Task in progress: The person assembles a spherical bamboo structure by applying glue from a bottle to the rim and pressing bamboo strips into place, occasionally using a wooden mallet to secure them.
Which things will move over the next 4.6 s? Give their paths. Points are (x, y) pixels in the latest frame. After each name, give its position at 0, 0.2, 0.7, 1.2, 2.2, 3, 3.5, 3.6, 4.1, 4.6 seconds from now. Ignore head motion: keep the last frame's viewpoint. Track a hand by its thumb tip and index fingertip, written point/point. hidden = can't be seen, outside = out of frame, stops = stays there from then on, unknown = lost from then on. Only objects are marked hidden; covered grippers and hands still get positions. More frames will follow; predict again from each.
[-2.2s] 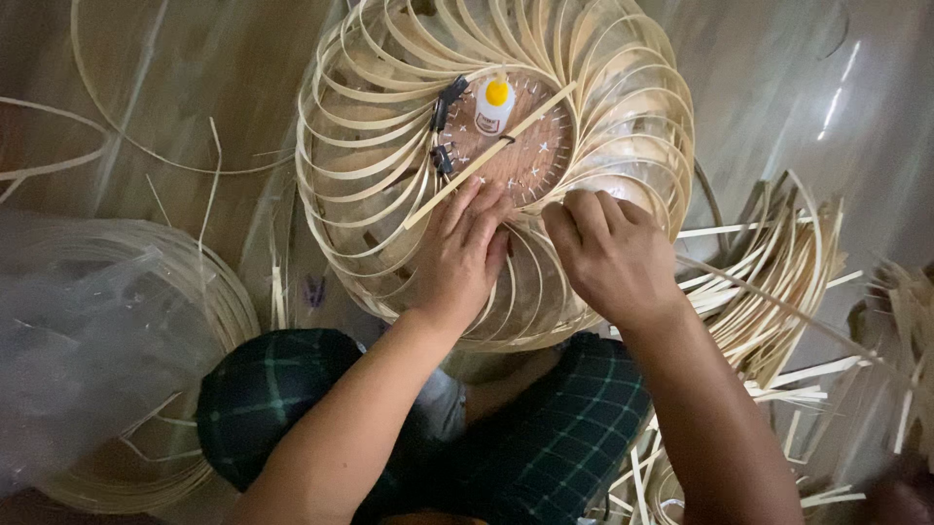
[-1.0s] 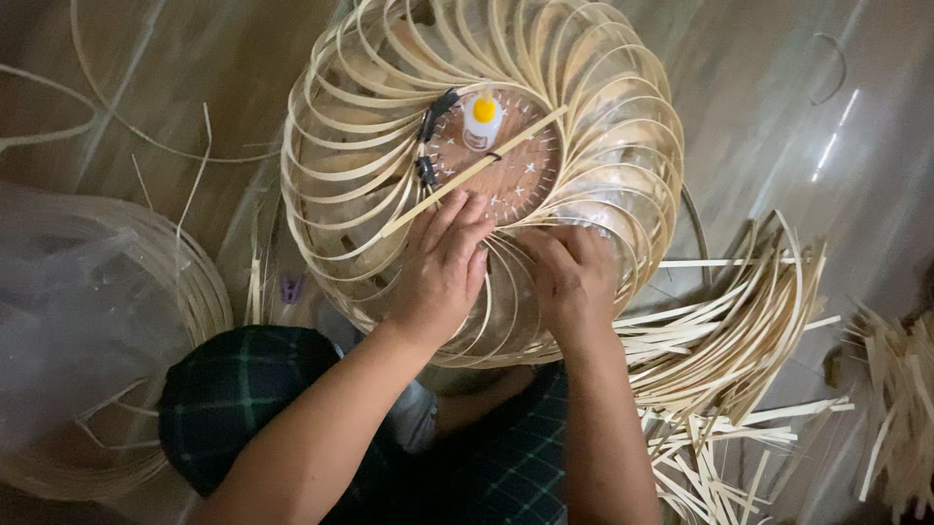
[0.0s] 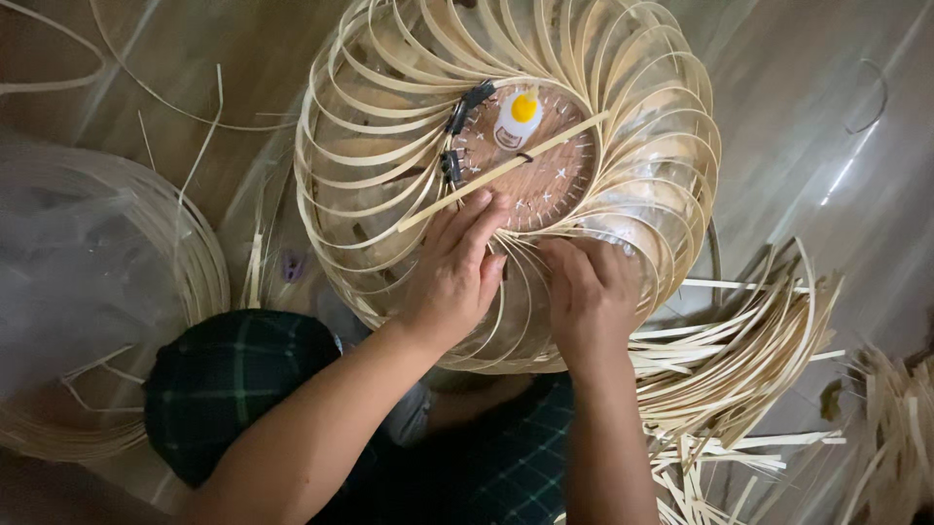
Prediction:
left hand: (498, 258)/(503, 203) (499, 261)/(505, 214) (507, 283)/(527, 235) (509, 275)/(527, 233) (506, 283)/(525, 238) (509, 280)/(528, 240) (503, 283)/(525, 240) stops
right hand: (558, 262)/(548, 247) (551, 254)/(544, 242) (550, 252)/(545, 234) (563, 246)/(562, 230) (555, 257)/(543, 233) stops

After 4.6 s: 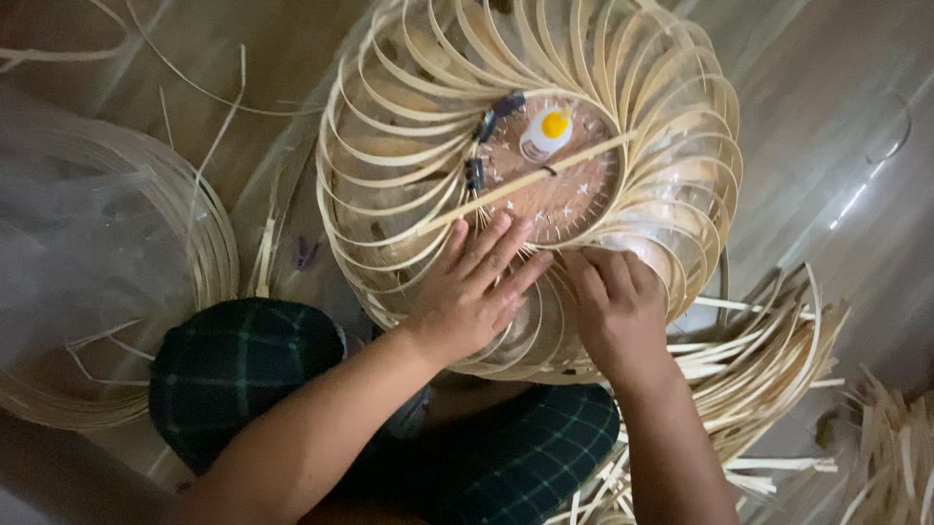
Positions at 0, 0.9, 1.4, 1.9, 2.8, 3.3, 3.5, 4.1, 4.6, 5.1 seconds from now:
round bamboo strip structure: (528, 181) (527, 182) (525, 179) (531, 190) (540, 201) (529, 205) (524, 204) (520, 192) (526, 203) (518, 195)
left hand: (521, 296)/(547, 252) (514, 291)/(543, 253) (517, 287)/(545, 248) (518, 294)/(548, 252) (551, 324)/(566, 262) (550, 321)/(564, 265) (552, 322)/(566, 266) (552, 322)/(566, 262) (550, 317)/(568, 265) (551, 319)/(565, 258)
right hand: (575, 283)/(568, 248) (580, 275)/(569, 251) (573, 263)/(567, 246) (620, 285)/(651, 289) (588, 283)/(593, 274) (574, 227)/(605, 190) (598, 231)/(613, 211) (603, 273)/(599, 262) (531, 183)/(607, 115) (599, 292)/(611, 277)

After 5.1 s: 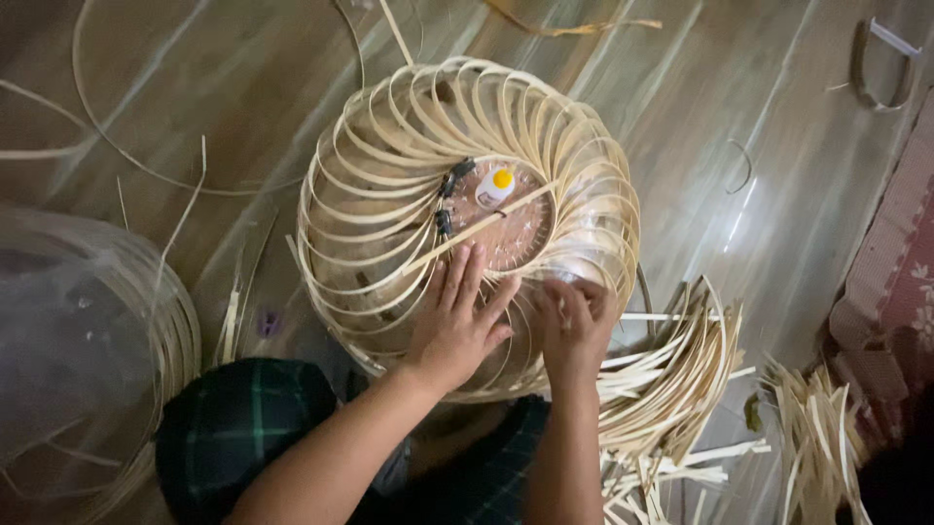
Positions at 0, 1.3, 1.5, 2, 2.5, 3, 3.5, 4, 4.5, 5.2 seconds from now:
white glue bottle with yellow cap: (495, 187) (495, 187) (495, 187) (495, 187) (601, 258) (584, 323) (549, 314) (559, 314) (569, 308) (569, 229)
right hand: (546, 301)/(554, 286) (530, 282)/(530, 278) (532, 282)/(536, 275) (515, 245)/(553, 209) (575, 267)/(623, 220) (563, 330)/(594, 302) (529, 318)/(562, 295) (540, 314)/(574, 292) (547, 306)/(582, 288) (554, 239)/(575, 207)

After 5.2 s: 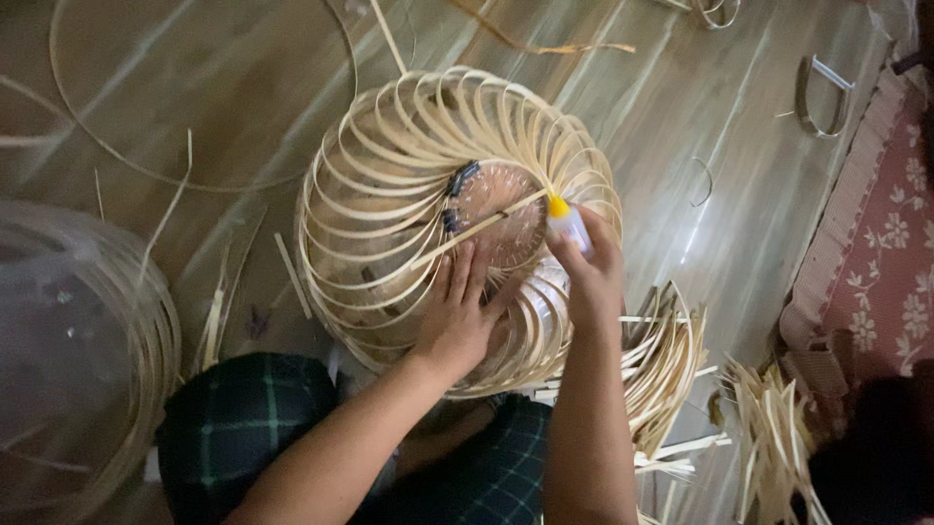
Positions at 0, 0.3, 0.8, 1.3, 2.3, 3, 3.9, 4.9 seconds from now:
white glue bottle with yellow cap: (568, 226) (521, 159) (511, 186) stops
round bamboo strip structure: (460, 230) (464, 230) (473, 203) (504, 230) (472, 236) (447, 231) (457, 214) (479, 225)
black binder clip: (451, 220) (451, 220) (451, 220) hidden hidden (506, 247) (492, 268) (493, 231)
left hand: (510, 322)/(521, 270) (505, 319)/(516, 270) (509, 313)/(520, 257) (470, 296)/(499, 257) (494, 324)/(495, 275) (503, 330)/(511, 280) (499, 323)/(503, 279) (491, 330)/(504, 275)
right hand: (552, 236)/(570, 207) (508, 167)/(537, 141) (587, 241)/(613, 219) (538, 465)/(542, 461) (450, 225)/(479, 222) (508, 248)/(518, 237) (503, 274)/(508, 271) (510, 415)/(510, 402)

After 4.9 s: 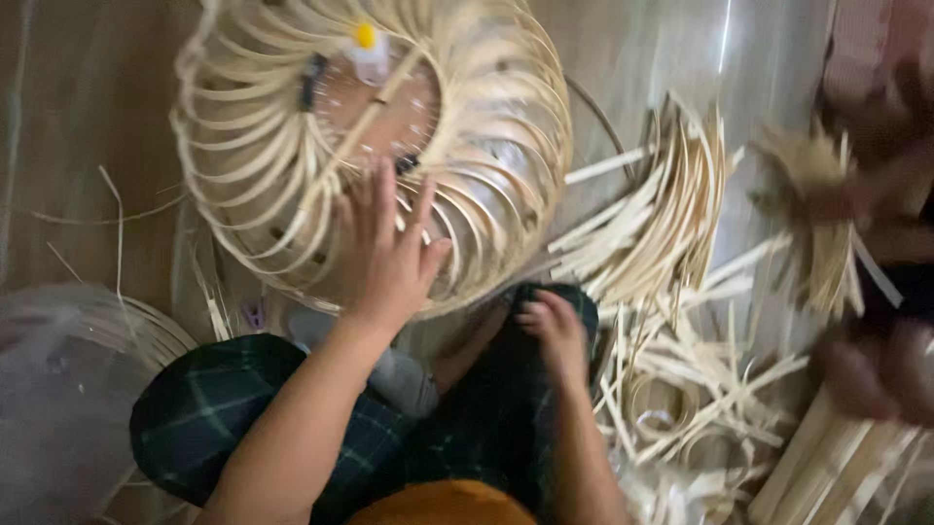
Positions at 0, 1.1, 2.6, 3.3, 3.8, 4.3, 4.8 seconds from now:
round bamboo strip structure: (374, 131) (390, 131) (389, 142) (456, 139) (464, 139) (456, 137) (449, 141)
left hand: (450, 240)/(427, 175) (378, 332)/(375, 318) (414, 356)/(417, 338) (539, 309)/(545, 251) (517, 316)/(531, 268) stops
right hand: (538, 308)/(538, 294) (535, 247)/(527, 231) (540, 221)/(553, 199) (548, 233)/(545, 236) (558, 216)/(556, 222) (558, 227)/(553, 231) (542, 246)/(544, 251)

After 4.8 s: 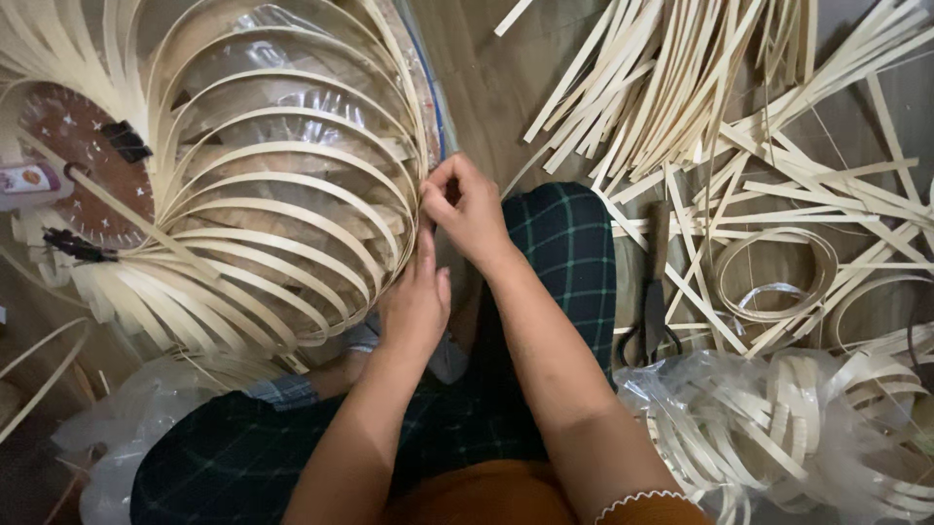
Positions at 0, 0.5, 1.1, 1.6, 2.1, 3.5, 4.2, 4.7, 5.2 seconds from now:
round bamboo strip structure: (197, 153) (195, 166) (207, 176) (207, 178) (216, 172) (225, 198) (247, 203) (254, 211) (269, 214)
left hand: (447, 272)/(419, 219) (435, 297)/(407, 241) (423, 296)/(408, 246) (412, 289)/(405, 247) (415, 292)/(407, 247) (384, 324)/(377, 286) (377, 330)/(366, 293) (372, 330)/(362, 290) (365, 330)/(347, 294)
right hand: (426, 183)/(438, 185) (424, 215)/(436, 212) (421, 215)/(433, 221) (413, 220)/(423, 220) (419, 218)/(429, 223) (395, 259)/(410, 264) (392, 263)/(403, 267) (391, 265)/(403, 271) (382, 296)/(363, 283)

